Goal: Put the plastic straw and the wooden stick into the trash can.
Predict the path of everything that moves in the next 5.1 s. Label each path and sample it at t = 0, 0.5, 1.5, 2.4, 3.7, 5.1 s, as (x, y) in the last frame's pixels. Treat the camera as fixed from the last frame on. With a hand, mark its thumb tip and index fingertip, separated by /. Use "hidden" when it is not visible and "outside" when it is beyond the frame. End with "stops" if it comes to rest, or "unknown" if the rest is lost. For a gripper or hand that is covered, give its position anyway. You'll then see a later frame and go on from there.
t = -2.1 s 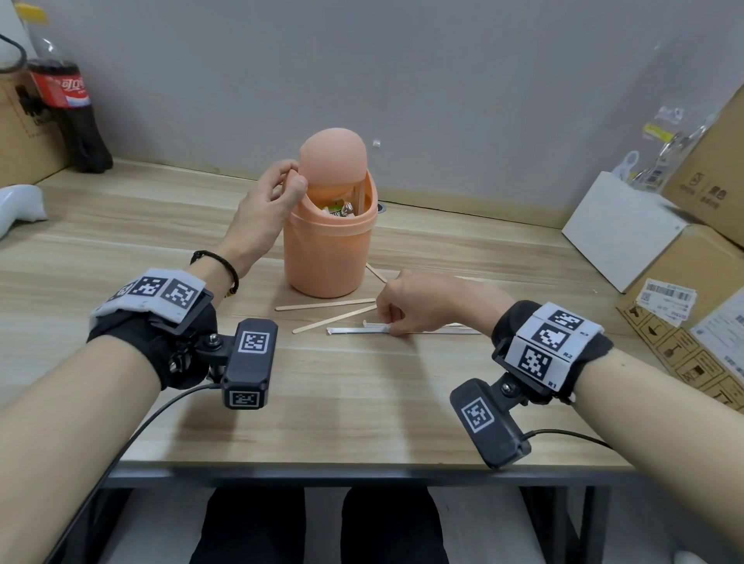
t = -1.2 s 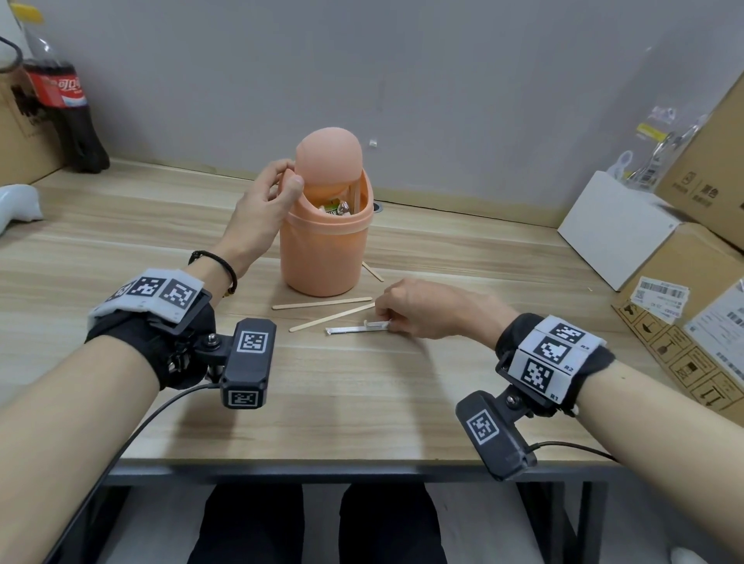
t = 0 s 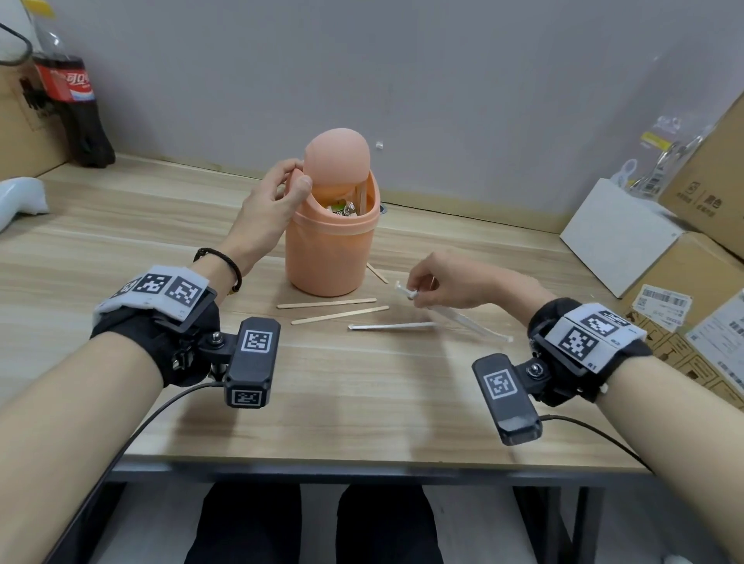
white wrapped plastic straws: (448, 315) (363, 326) (393, 268) (423, 234) (406, 270) (379, 169)
right hand: (416, 302)/(412, 298) (377, 327)/(374, 325) (382, 260)/(382, 266) (442, 171)/(436, 225) (397, 234)/(389, 261) (371, 156)/(382, 186)

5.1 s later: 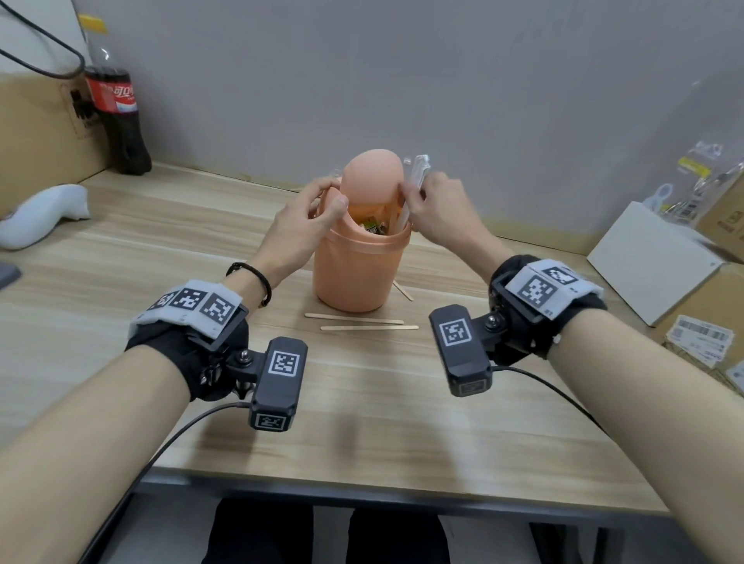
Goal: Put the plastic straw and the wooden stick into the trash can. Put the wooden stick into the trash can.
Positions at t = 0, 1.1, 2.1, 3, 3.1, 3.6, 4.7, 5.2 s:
white wrapped plastic straws: (413, 188) (405, 208) hidden hidden hidden hidden hidden hidden
right hand: (405, 176)/(415, 205) (403, 191)/(403, 195) (388, 208)/(395, 198) (394, 210)/(396, 198) (407, 203)/(404, 204) (423, 287)/(406, 273) (421, 323)/(414, 321) (363, 335)/(364, 326)

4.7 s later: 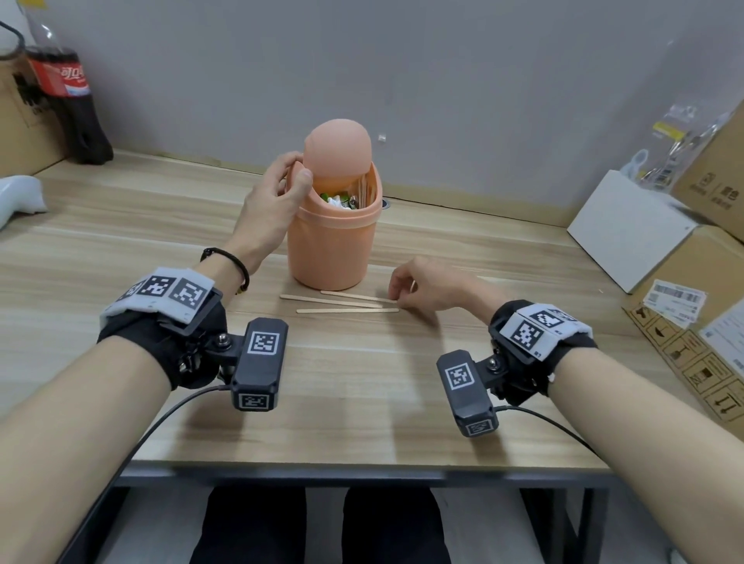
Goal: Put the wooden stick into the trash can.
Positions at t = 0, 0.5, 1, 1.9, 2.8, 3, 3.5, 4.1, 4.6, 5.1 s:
thin wooden sticks: (349, 303) (336, 311) (335, 313) (394, 259) (418, 252) (416, 260) (408, 249) (418, 188) (387, 162) (377, 176)
right hand: (400, 302)/(393, 300) (341, 317)/(342, 308) (346, 317)/(344, 309) (371, 268)/(392, 271) (410, 212)/(419, 229) (415, 218)/(410, 242) (403, 228)/(408, 247) (429, 159)/(418, 186) (385, 131)/(387, 155) (361, 188)/(372, 186)

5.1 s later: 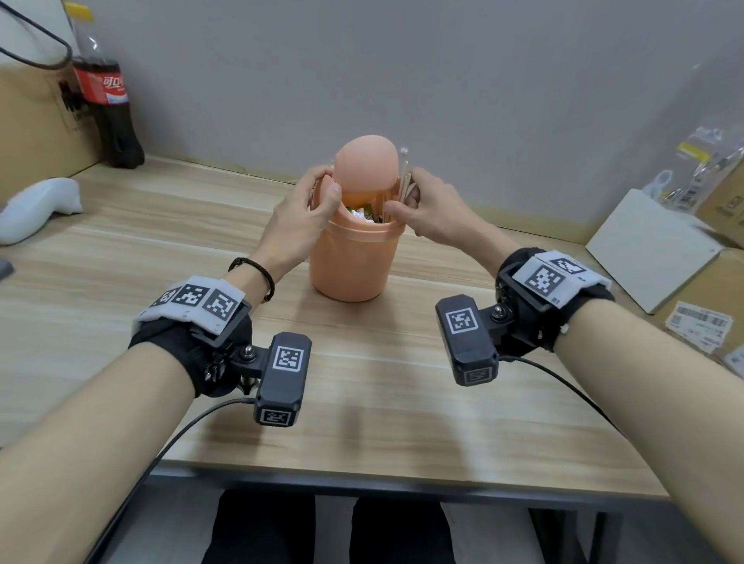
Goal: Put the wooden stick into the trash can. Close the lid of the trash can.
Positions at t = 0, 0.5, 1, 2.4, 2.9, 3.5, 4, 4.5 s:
thin wooden sticks: (403, 190) (395, 198) (391, 205) (388, 215) (390, 211) (393, 207) hidden hidden
left hand: (339, 183)/(340, 170) (340, 183)/(342, 169) (339, 182)/(340, 169) (335, 184)/(339, 172) (339, 183)/(342, 171) (332, 178)/(333, 159) (360, 211)/(368, 222) (354, 234)/(341, 226)
right hand: (387, 201)/(398, 199) (403, 167)/(398, 175) (402, 188)/(405, 183) (388, 201)/(389, 183) (400, 202)/(397, 186) (401, 185)/(397, 171) (408, 174)/(399, 149) (400, 182)/(384, 146)

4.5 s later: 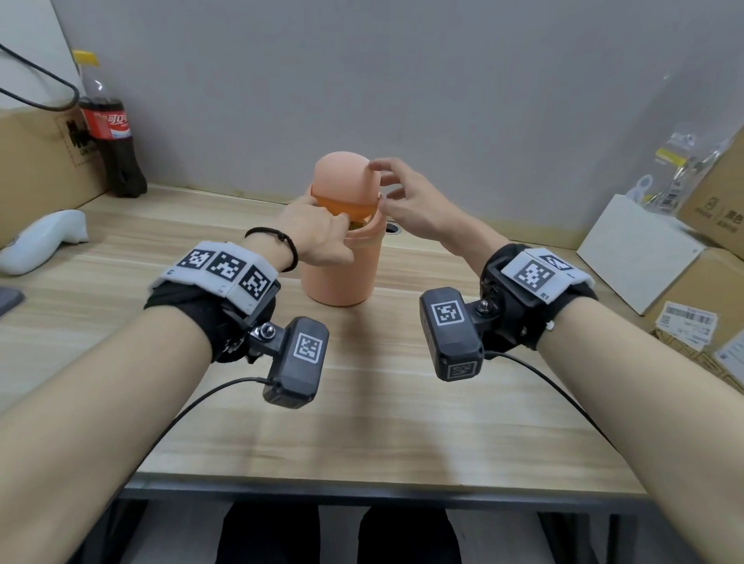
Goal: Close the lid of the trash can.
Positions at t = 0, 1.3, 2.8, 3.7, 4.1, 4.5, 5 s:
peach swing-lid trash can: (343, 241) (342, 237) (346, 231) (343, 231) (347, 234) (338, 238) (362, 241)
left hand: (344, 250)/(332, 243) (325, 217)/(318, 197) (338, 206)/(325, 185) (324, 203)/(326, 178) (322, 206)/(331, 193) (315, 210)/(336, 186) (340, 185)/(354, 184)
right hand: (385, 200)/(369, 167) (382, 183)/(360, 157) (355, 175)/(363, 149) (341, 192)/(357, 142) (346, 182)/(357, 156) (343, 175)/(343, 167) (381, 188)/(379, 184)

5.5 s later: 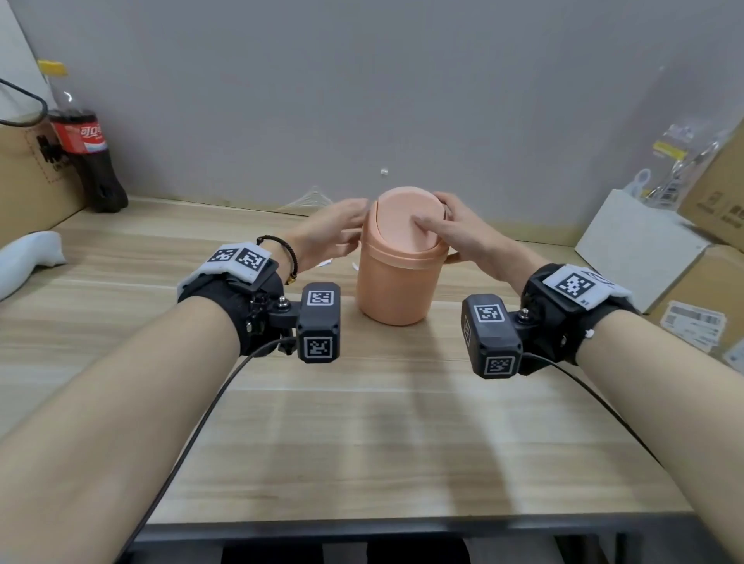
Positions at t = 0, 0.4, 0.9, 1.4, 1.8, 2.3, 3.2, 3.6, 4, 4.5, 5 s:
peach swing-lid trash can: (402, 257) (401, 255) (404, 250) (409, 250) (409, 249) (448, 266) (438, 260) (430, 260) (417, 256) stops
small white paper scraps: (325, 263) (325, 263) (352, 267) (360, 269) (367, 271) (375, 273) (369, 282) (358, 296) (387, 212) hidden hidden
left hand: (370, 204)/(379, 206) (312, 250)/(326, 229) (346, 268)/(347, 266) (355, 271)/(364, 266) (346, 271)/(351, 273) (366, 277)/(372, 264) (366, 285)/(369, 282) (347, 296)/(359, 299) (380, 211)/(384, 204) (434, 237)/(430, 249) (409, 210)/(426, 231)
right hand: (414, 213)/(424, 199) (405, 229)/(427, 190) (418, 227)/(437, 191) (430, 227)/(453, 184) (438, 220)/(445, 194) (487, 233)/(481, 215) (458, 220)/(484, 194) (440, 197)/(459, 184) (432, 209)/(454, 185) (456, 215)/(457, 187) (449, 205)/(447, 186)

